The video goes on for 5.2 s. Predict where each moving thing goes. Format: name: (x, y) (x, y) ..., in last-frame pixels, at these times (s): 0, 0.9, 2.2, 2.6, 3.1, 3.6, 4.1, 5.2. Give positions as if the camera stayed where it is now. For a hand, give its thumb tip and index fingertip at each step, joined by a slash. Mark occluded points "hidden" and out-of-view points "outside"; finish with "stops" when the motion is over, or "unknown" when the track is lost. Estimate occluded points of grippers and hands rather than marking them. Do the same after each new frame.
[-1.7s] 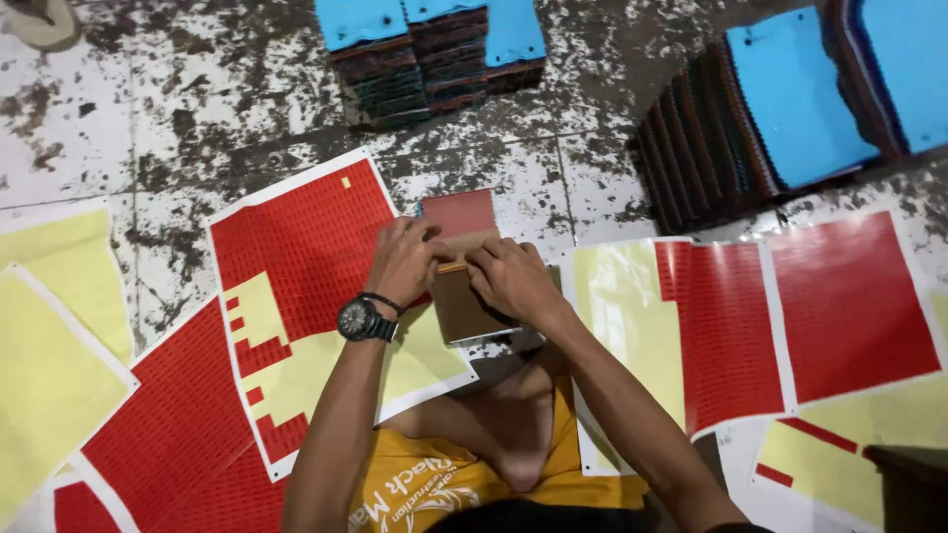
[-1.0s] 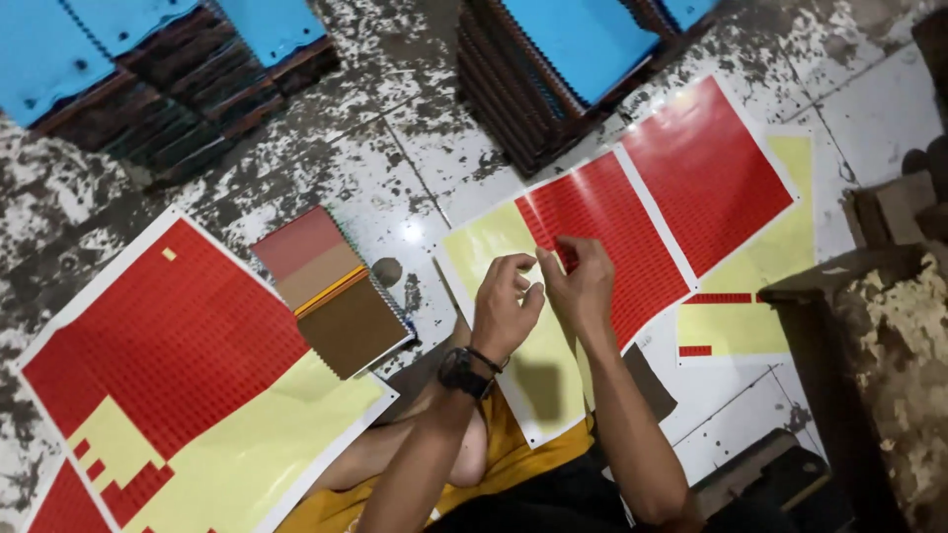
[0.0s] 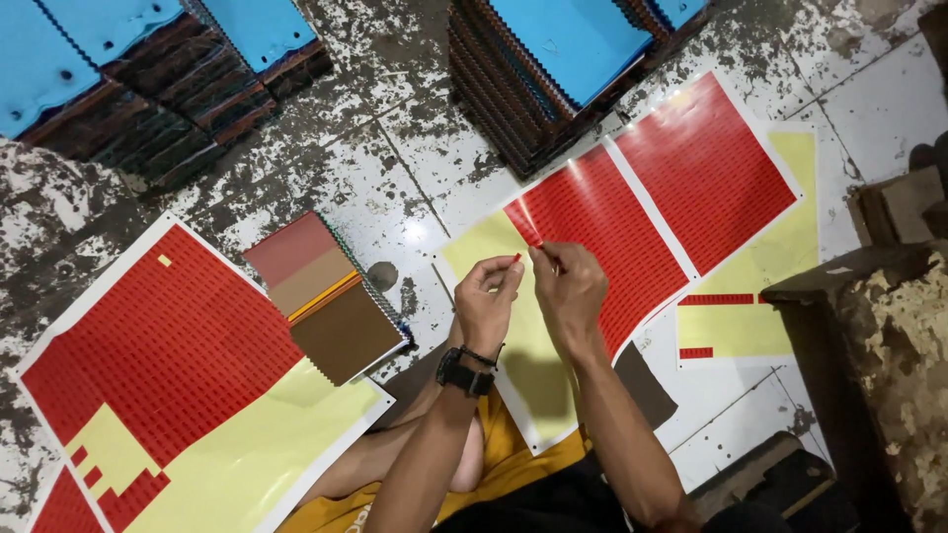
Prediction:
small red sticker: (517, 258) (504, 261) (520, 257) (501, 249) (486, 239) (492, 240) (491, 231) hidden
small red sticker: hidden (498, 247) (501, 236) (481, 229) (471, 221) (480, 223) (476, 209) hidden
small red sticker: hidden hidden (481, 216) (459, 215) (454, 206) (463, 214) (459, 202) hidden
small red sticker: hidden hidden hidden (451, 205) (442, 198) (447, 202) (457, 198) (234, 276)
small red sticker: hidden hidden hidden hidden (473, 281) (467, 281) (446, 281) hidden
small red sticker: hidden hidden hidden hidden hidden hidden (530, 215) (252, 304)
left hand: (521, 268)/(513, 262) (515, 268)/(481, 233) (517, 260)/(474, 215) (480, 235)/(449, 207) (443, 226)/(442, 199) (438, 227)/(444, 203) (417, 226)/(450, 203) (203, 296)/(268, 301)
right hand: (533, 253)/(541, 249) (530, 247)/(533, 245) (530, 243)/(543, 233) (528, 238)/(532, 236) (518, 224)/(534, 217) (529, 227)/(534, 226) (535, 222)/(536, 220) (278, 299)/(273, 294)

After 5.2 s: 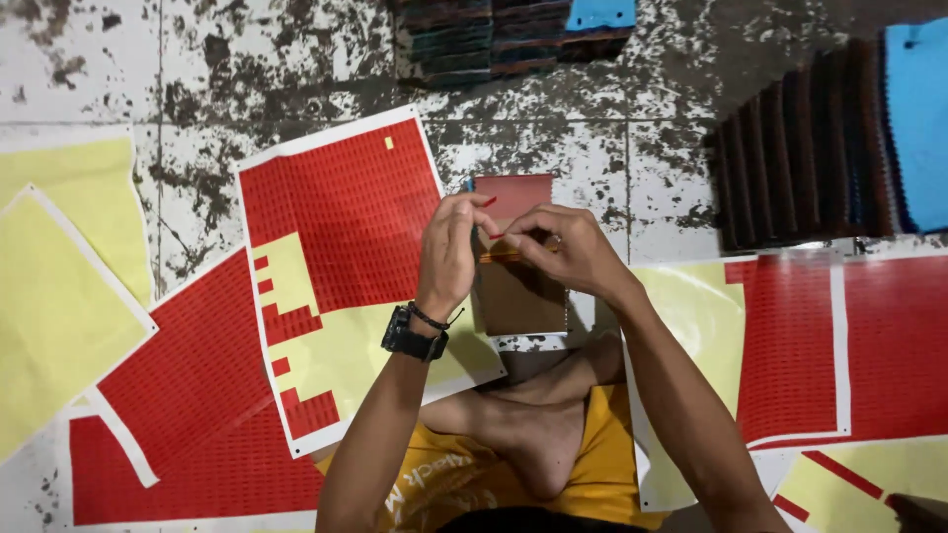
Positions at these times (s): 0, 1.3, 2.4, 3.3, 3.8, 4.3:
small red sticker: (489, 201) hidden hidden hidden (442, 194) (454, 189)
small red sticker: (498, 235) (483, 188) hidden (485, 187) (485, 187) hidden
left hand: (461, 206)/(497, 236) (467, 209)/(482, 197) (460, 214)/(481, 203) (460, 213)/(484, 192) (438, 214)/(443, 181) (446, 209)/(455, 179)
right hand: (516, 242)/(512, 235) (500, 203)/(499, 201) (515, 246)/(498, 193) (512, 326)/(515, 306) (514, 183)/(517, 180) (510, 205)/(519, 209)

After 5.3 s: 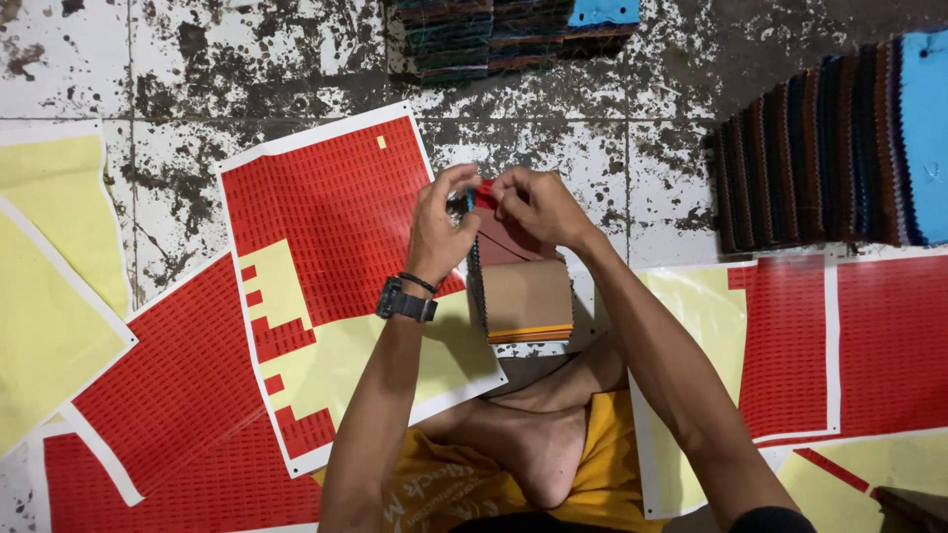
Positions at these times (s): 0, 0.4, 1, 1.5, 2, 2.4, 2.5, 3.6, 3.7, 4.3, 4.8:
small red sticker: hidden hidden hidden hidden (480, 206) (490, 189) (490, 190) hidden hidden hidden hidden
left hand: (470, 218)/(475, 169) (456, 204)/(474, 196) (447, 215)/(466, 186) (432, 210)/(448, 183) (460, 214)/(469, 178) (455, 209)/(467, 179) (451, 210)/(468, 191) (449, 200)/(453, 165) (461, 203)/(466, 168) (457, 210)/(476, 197) (465, 205)/(483, 189)
right hand: (501, 198)/(495, 200) (504, 195)/(501, 194) (513, 180)/(514, 185) (513, 178)/(521, 187) (502, 213)/(495, 205) (504, 195)/(499, 199) (503, 194)/(499, 199) (503, 221)/(499, 203) (505, 210)/(499, 203) (505, 198)/(500, 200) (519, 187)/(515, 177)

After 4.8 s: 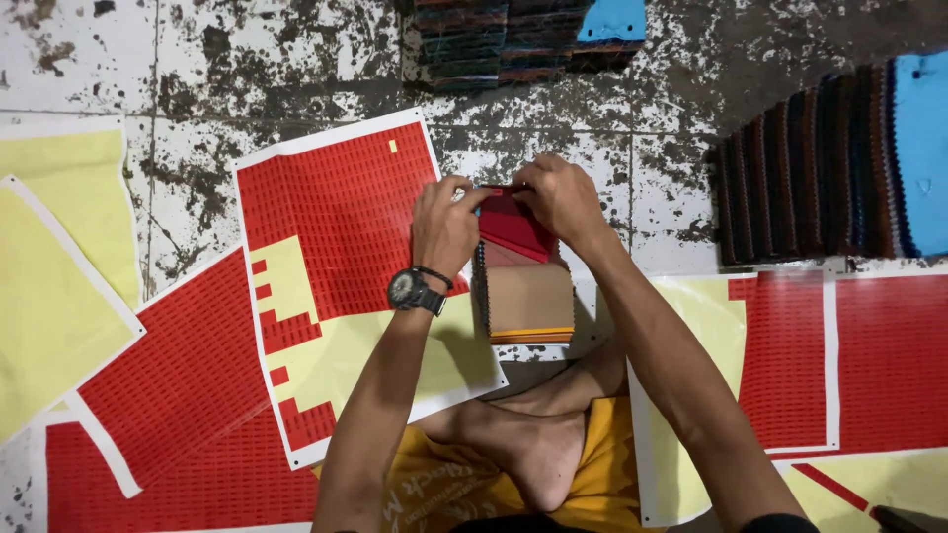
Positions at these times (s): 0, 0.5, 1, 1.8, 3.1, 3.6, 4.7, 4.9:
small red sticker: hidden hidden (495, 212) (495, 193) hidden hidden hidden hidden
left hand: (469, 210)/(487, 194) (464, 187)/(471, 171) (446, 173)/(451, 160) (472, 208)/(490, 199) (448, 176)/(451, 165) (472, 203)/(491, 196) stops
right hand: (522, 195)/(518, 185) (507, 254)/(505, 233) (508, 216)/(502, 215) (518, 194)/(513, 175) (503, 218)/(501, 218) (502, 202)/(503, 205) (497, 271)/(508, 210) (509, 247)/(505, 198)

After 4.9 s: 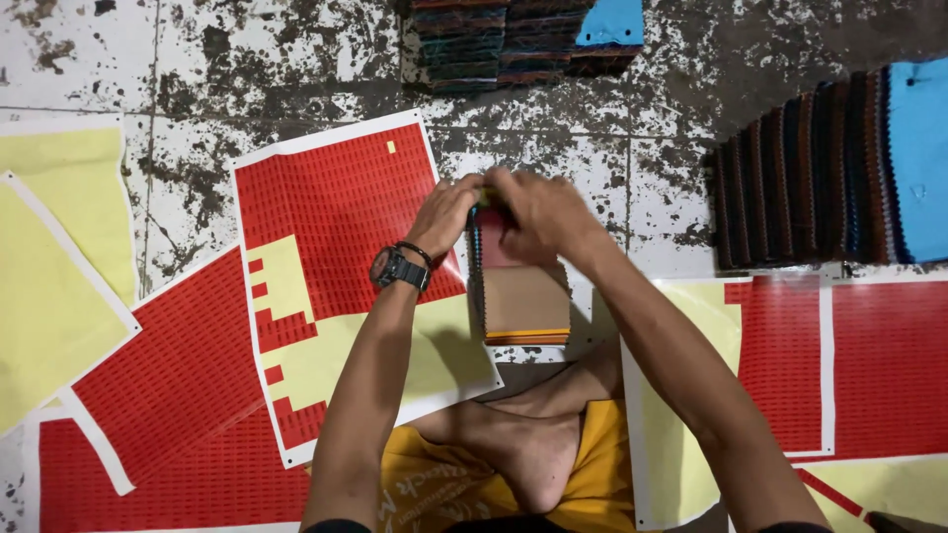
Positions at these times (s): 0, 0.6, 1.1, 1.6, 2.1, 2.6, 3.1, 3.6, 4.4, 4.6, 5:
fabric swatch book: (523, 265) (522, 259) (517, 253) (520, 255) (510, 244) (524, 251) (512, 258) stops
two-panel red sticker sheet: (801, 367) (801, 367) (801, 367) (801, 367) (801, 367) (801, 367) (793, 375) (815, 372) (820, 389) (820, 389) (804, 382)
small red sticker: hidden hidden hidden hidden hidden hidden (745, 309) (728, 323) (703, 294) (710, 288) (693, 284)
small red sticker: hidden hidden hidden hidden hidden hidden hidden hidden hidden (722, 323) (705, 314)
left hand: (478, 194)/(492, 186) (480, 201)/(485, 185) (482, 210)/(493, 192) (486, 219)/(469, 191) (487, 213)/(459, 175) (493, 213)/(492, 179) (705, 350)/(719, 330) (737, 335)/(724, 313) (703, 333)/(695, 289) (713, 329)/(700, 281) (704, 323)/(688, 280)
right hand: (509, 241)/(505, 193) (533, 244)/(523, 237) (515, 328)/(523, 312) (539, 184)/(544, 194) (539, 170)/(542, 165) (626, 226)/(634, 196) (736, 318)/(746, 313) (727, 331)/(733, 328) (730, 316)/(733, 317) (736, 332)/(722, 326) (721, 305)/(727, 306)

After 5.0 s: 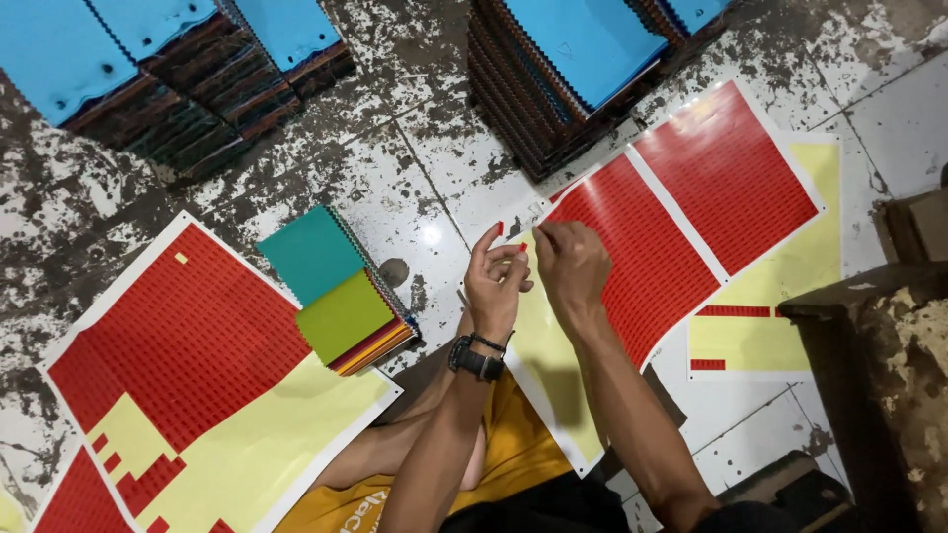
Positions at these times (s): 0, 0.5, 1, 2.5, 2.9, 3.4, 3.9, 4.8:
fabric swatch book: (336, 290) (336, 290) (336, 290) (346, 301) (319, 301) (340, 300) stops
small red sticker: (499, 228) (434, 218) hidden hidden hidden (275, 265) (284, 255) (279, 254)
small red sticker: (523, 249) (462, 229) hidden hidden (247, 267) hidden hidden hidden
small red sticker: hidden (490, 259) (309, 293) (282, 256) hidden hidden hidden hidden
left hand: (524, 256)/(496, 227) (482, 254)/(427, 217) (327, 320)/(311, 279) (267, 268)/(223, 243) (244, 286)/(222, 248) (265, 276)/(245, 252) (270, 264)/(251, 250) (266, 265)/(255, 251)
right hand: (537, 233)/(542, 231) (498, 273)/(491, 251) (316, 283)/(308, 280) (300, 245)/(296, 242) (273, 268)/(263, 262) (294, 268)/(296, 267) (302, 255)/(304, 257) (296, 255)/(298, 257)

